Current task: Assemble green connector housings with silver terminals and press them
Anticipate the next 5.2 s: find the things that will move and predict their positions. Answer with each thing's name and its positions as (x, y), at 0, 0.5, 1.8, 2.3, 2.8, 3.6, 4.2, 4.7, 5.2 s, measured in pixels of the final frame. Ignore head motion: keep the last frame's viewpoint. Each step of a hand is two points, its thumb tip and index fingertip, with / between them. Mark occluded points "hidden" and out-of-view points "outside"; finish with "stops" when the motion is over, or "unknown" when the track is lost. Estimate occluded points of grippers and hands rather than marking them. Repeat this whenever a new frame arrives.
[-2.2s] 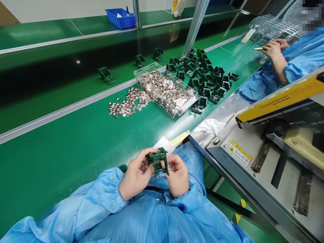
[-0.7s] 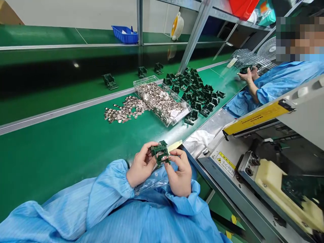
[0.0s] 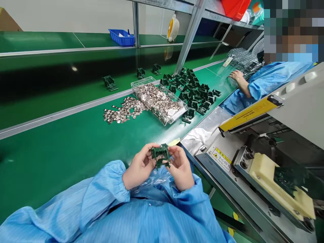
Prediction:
green connector housing: (160, 155) hidden (292, 184) stops
green connector housing: (287, 180) (287, 180) (201, 165) (149, 101) (79, 85) (91, 86) stops
green connector housing: hidden hidden hidden outside outside (52, 143) (113, 144) (144, 154) (143, 156)
left hand: (161, 159)/(161, 149) (278, 194)/(285, 159) (203, 176)/(211, 162) (146, 109)/(142, 93) (91, 82)/(84, 77) (50, 134)/(47, 137) (119, 150)/(111, 136) (144, 160)/(142, 145) (141, 156)/(141, 148)

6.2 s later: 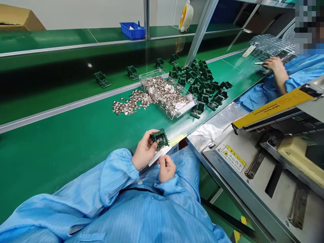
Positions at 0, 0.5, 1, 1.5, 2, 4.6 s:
green connector housing: hidden hidden hidden outside outside (80, 85)
green connector housing: (160, 139) (158, 138) (163, 146) (169, 151) outside hidden
left hand: (161, 141)/(158, 132) (160, 140)/(157, 132) (161, 149)/(161, 139) (169, 154)/(171, 141) outside outside
right hand: (161, 155)/(158, 163) (161, 162)/(163, 166) (164, 146)/(164, 149) (173, 165)/(180, 139) outside (144, 107)/(143, 108)

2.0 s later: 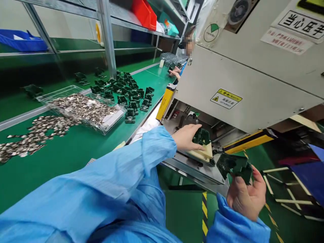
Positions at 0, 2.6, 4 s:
green connector housing: (201, 136) outside outside
right hand: (236, 176)/(254, 169) (60, 133)/(58, 135) (54, 180)/(67, 170)

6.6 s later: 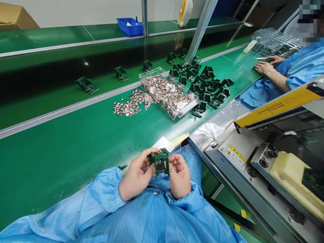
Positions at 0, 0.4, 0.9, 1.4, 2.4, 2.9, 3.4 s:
green connector housing: (314, 182) (314, 182) (314, 182) (314, 182) (314, 182) (314, 182) (305, 168)
green connector housing: (160, 163) (166, 139) (167, 136) (168, 140) (174, 151) (278, 217) outside
left hand: (156, 161)/(157, 150) (167, 141)/(163, 131) (167, 140)/(164, 130) (166, 143)/(165, 133) (172, 153)/(173, 142) (249, 191)/(264, 170) outside
right hand: (168, 160)/(171, 162) (165, 154)/(163, 160) (164, 158)/(164, 165) (177, 150)/(176, 151) (172, 149)/(179, 142) outside/(293, 201) outside

